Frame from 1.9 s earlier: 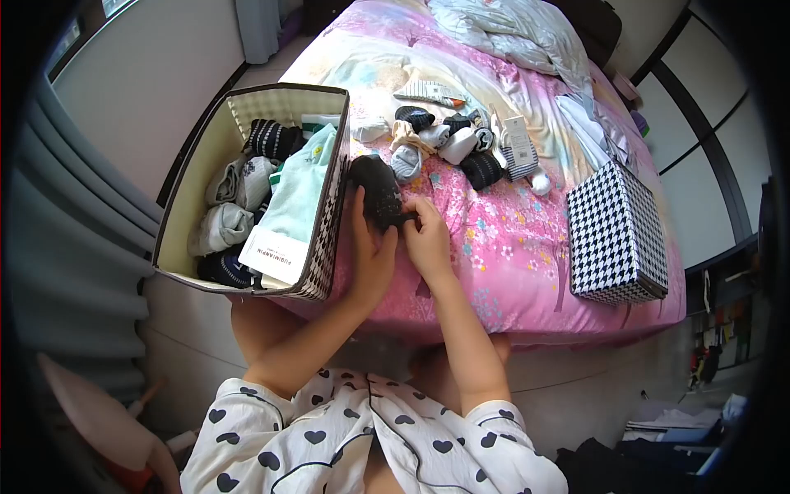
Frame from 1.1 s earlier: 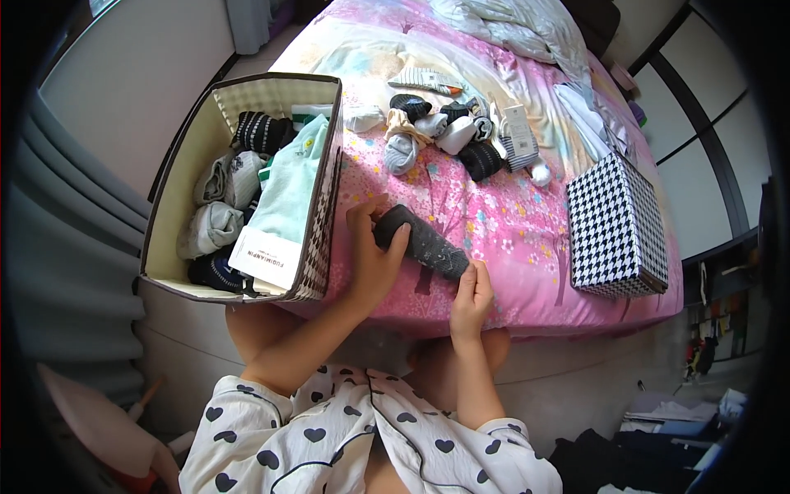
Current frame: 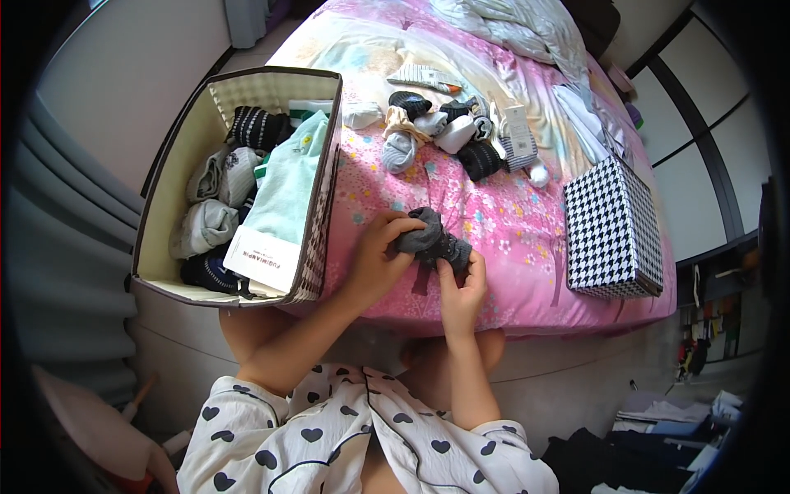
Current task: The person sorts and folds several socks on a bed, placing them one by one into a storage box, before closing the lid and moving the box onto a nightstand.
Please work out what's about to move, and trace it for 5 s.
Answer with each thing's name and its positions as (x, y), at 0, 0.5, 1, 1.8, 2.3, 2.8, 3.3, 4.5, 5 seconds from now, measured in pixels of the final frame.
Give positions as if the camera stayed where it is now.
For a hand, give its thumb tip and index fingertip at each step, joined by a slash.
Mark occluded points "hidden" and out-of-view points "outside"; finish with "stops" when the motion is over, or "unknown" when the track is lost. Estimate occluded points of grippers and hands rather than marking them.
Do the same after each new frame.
dark gray patterned socks: (433, 243) (437, 246) (384, 312) (242, 193) (264, 216) (243, 200) (239, 210) stops
tagged white socks with blue print: (497, 128) (497, 128) (497, 128) (497, 128) (497, 128) (497, 128) (497, 128) (497, 128) (470, 153)
tagged navy-striped socks: (518, 137) (518, 137) (518, 137) (518, 137) (518, 137) (518, 137) (518, 137) (510, 142) (498, 167)
black sock roll with dotted stripes: (479, 159) (479, 159) (479, 159) (479, 159) (479, 159) (479, 159) (479, 159) (482, 163) (480, 204)
black sock ball with gray lining: (483, 127) (483, 127) (483, 127) (483, 127) (483, 127) (483, 127) (483, 127) (483, 127) (462, 149)
white sock roll: (456, 135) (456, 135) (456, 135) (456, 135) (456, 135) (456, 135) (456, 135) (456, 135) (432, 147)
left hand: (412, 250)/(415, 223) (423, 254)/(417, 219) (352, 392)/(366, 389) (208, 257)/(211, 235) (229, 268)/(235, 265) (217, 251)/(238, 235) (260, 358)/(258, 266) (486, 194)/(479, 152) (483, 171)/(481, 172)
right hand: (440, 261)/(454, 252) (450, 270)/(460, 268) (414, 319)/(436, 290) (247, 169)/(249, 155) (264, 194)/(264, 171) (264, 141)/(257, 139) (336, 278)/(260, 226) (503, 144)/(516, 135) (495, 181)/(496, 172)

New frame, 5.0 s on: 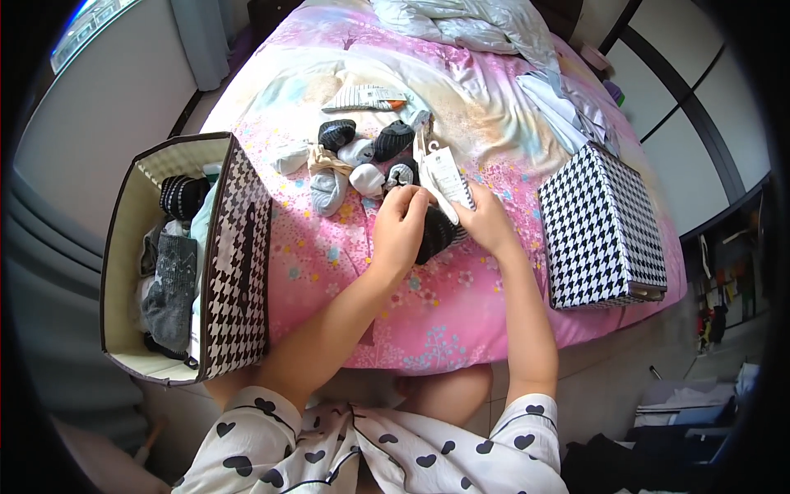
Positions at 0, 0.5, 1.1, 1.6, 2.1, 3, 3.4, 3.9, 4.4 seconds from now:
tagged thin-striped socks with orange patch: (367, 98) (367, 98) (367, 98) (394, 115) (396, 139) (401, 196) (428, 148) (436, 318) (343, 371)
tagged white socks with blue print: (426, 173) (442, 246) stops
tagged navy-striped socks: (449, 188) (478, 248) stops
black sock roll with dotted stripes: (432, 235) (390, 297) stops
small white patterned sock roll: hidden (482, 215) (499, 223) (499, 223) (499, 223) (499, 223) (499, 223) (499, 223) hidden
black sock ball with gray lining: (402, 175) (413, 257) stops
white sock roll: (367, 180) (372, 256) stops
charcoal ribbed sock roll: (394, 140) (394, 140) (394, 140) (407, 153) (423, 171) (424, 220) stops
left hand: (430, 197)/(430, 197) (435, 209)/(443, 215) (412, 56)/(411, 73) (397, 101)/(369, 97) (427, 137)/(407, 147) (405, 189)/(403, 171) (417, 165)/(411, 144) (415, 338)/(408, 318) (334, 407)/(319, 381)
right hand: (451, 203)/(453, 191) (466, 175)/(469, 176) (434, 135)/(439, 121) (414, 140)/(426, 122) (427, 146)/(431, 139) (511, 180)/(503, 169) (471, 293)/(507, 269) (465, 334)/(473, 284) (366, 369)/(376, 329)

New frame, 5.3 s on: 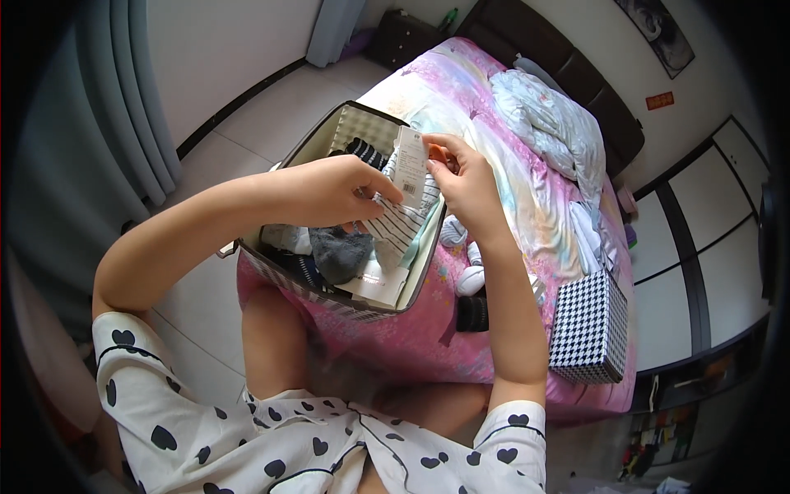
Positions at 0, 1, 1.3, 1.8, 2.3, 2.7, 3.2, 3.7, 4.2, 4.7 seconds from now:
tagged thin-striped socks with orange patch: (400, 198) (408, 193) (404, 226) (396, 238) (415, 222) stops
tagged white socks with blue print: (526, 293) (526, 293) (526, 293) (526, 293) (526, 293) (526, 293) (526, 293) (526, 293) (518, 313) (513, 308)
left hand: (379, 209)/(401, 201) (393, 218)/(400, 210) (375, 267)/(394, 265) (364, 293)/(387, 288) (377, 255)/(393, 251) (374, 218)/(391, 201) (441, 380)/(481, 338) (490, 338)/(507, 329) (479, 334)/(499, 317) (475, 319)/(488, 307)
right hand: (431, 162)/(422, 145) (419, 183)/(405, 168) (411, 211)/(401, 194) (411, 246)/(400, 198) (423, 242)/(408, 215) (406, 270)/(403, 246) (426, 350)/(455, 306) (491, 332)/(515, 325) (489, 330)/(493, 328) (489, 335)/(489, 321)

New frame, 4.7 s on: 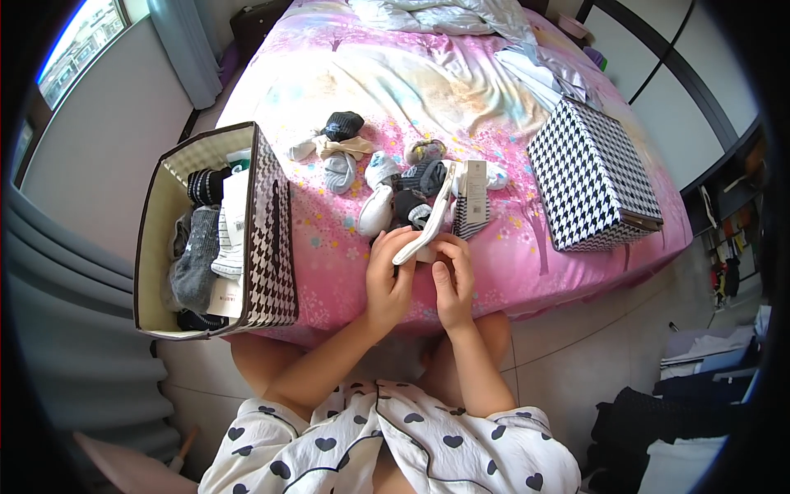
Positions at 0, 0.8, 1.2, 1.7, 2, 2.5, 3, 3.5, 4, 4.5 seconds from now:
tagged white socks with blue print: (431, 222) (421, 241) (398, 272) (218, 323) (176, 240) (217, 250) (225, 248) stops
left hand: (412, 254)/(417, 232) (403, 256)/(384, 227) (382, 314)/(369, 294) (263, 379)/(256, 366) (200, 315)/(178, 277) (237, 318)/(231, 298) (253, 318)/(235, 326) (219, 314)/(204, 293) (400, 316)/(411, 264) (447, 259)/(462, 232)
right hand: (438, 264)/(436, 245) (435, 253)/(472, 222) (418, 281)/(454, 231) (264, 298)/(244, 218) (197, 197)/(180, 150) (243, 201)/(237, 199) (251, 235)/(245, 240) (278, 281)/(225, 273) (414, 280)/(405, 243) (451, 227)/(492, 194)

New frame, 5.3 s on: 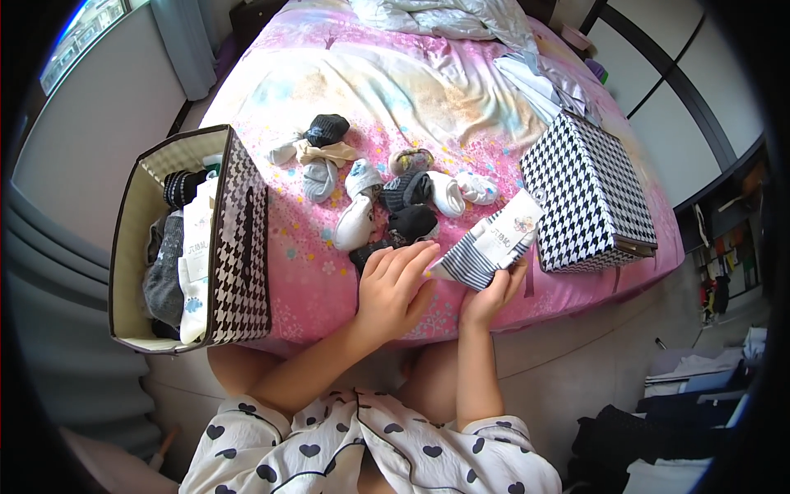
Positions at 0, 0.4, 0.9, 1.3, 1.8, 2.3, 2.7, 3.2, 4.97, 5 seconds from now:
tagged navy-striped socks: (490, 243) (461, 256) (451, 262) (428, 278) (269, 319) (173, 212) (223, 203) (232, 204) (192, 217) (192, 217)
black sock roll with dotted stripes: (365, 256) (365, 256) (365, 256) (365, 256) (365, 256) (365, 256) (365, 256) (365, 256) (385, 262) (384, 262)
left hand: (428, 280)/(436, 249) (432, 281)/(437, 246) (424, 281)/(428, 263) (397, 301)/(387, 272) (281, 390)/(289, 379) (156, 271)/(166, 241) (203, 258)/(220, 228) (235, 270)/(253, 238) (371, 278)/(371, 250) (371, 277)/(370, 250)
right hand: (500, 263)/(503, 249) (490, 266)/(485, 242) (481, 257)/(472, 245) (469, 268)/(459, 252) (295, 285)/(320, 201) (185, 161)/(175, 158) (235, 153)/(230, 153) (240, 194)/(237, 181) (410, 266)/(410, 251) (411, 266)/(410, 251)

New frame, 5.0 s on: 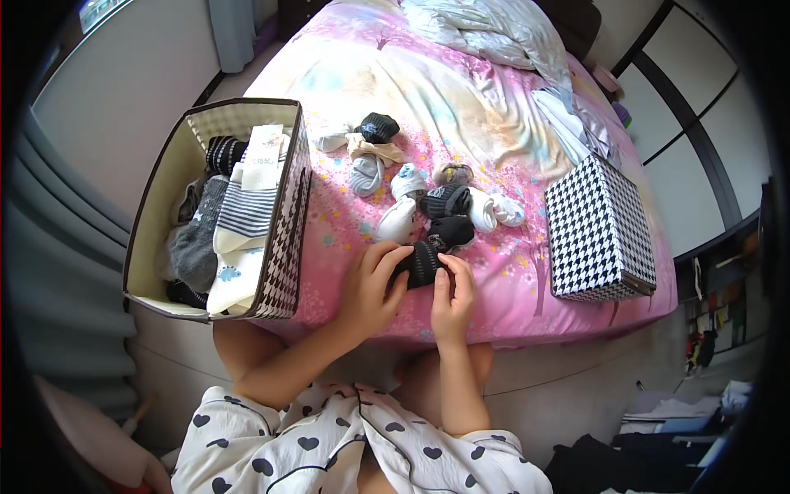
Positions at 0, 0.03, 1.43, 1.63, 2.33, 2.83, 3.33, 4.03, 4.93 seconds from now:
black sock roll with dotted stripes: (421, 263) (420, 263) (229, 307) (162, 230) (210, 153) (216, 156) (196, 159) stops
small white patterned sock roll: (507, 211) (507, 211) (507, 211) (507, 211) (507, 211) (507, 211) (507, 211) (507, 211) (503, 254)
left hand: (402, 276)/(409, 249) (402, 276)/(408, 249) (243, 373)/(244, 357) (168, 289)/(160, 263) (190, 184)/(196, 165) (192, 179)/(202, 161) (182, 296)/(181, 215) (479, 279)/(495, 244) (487, 276)/(492, 242)
right hand: (439, 271)/(440, 257) (440, 271)/(441, 257) (277, 346)/(256, 293) (214, 275)/(183, 204) (227, 138)/(222, 121) (214, 160)/(204, 146) (231, 230)/(181, 193) (485, 252)/(487, 231) (495, 269)/(509, 253)

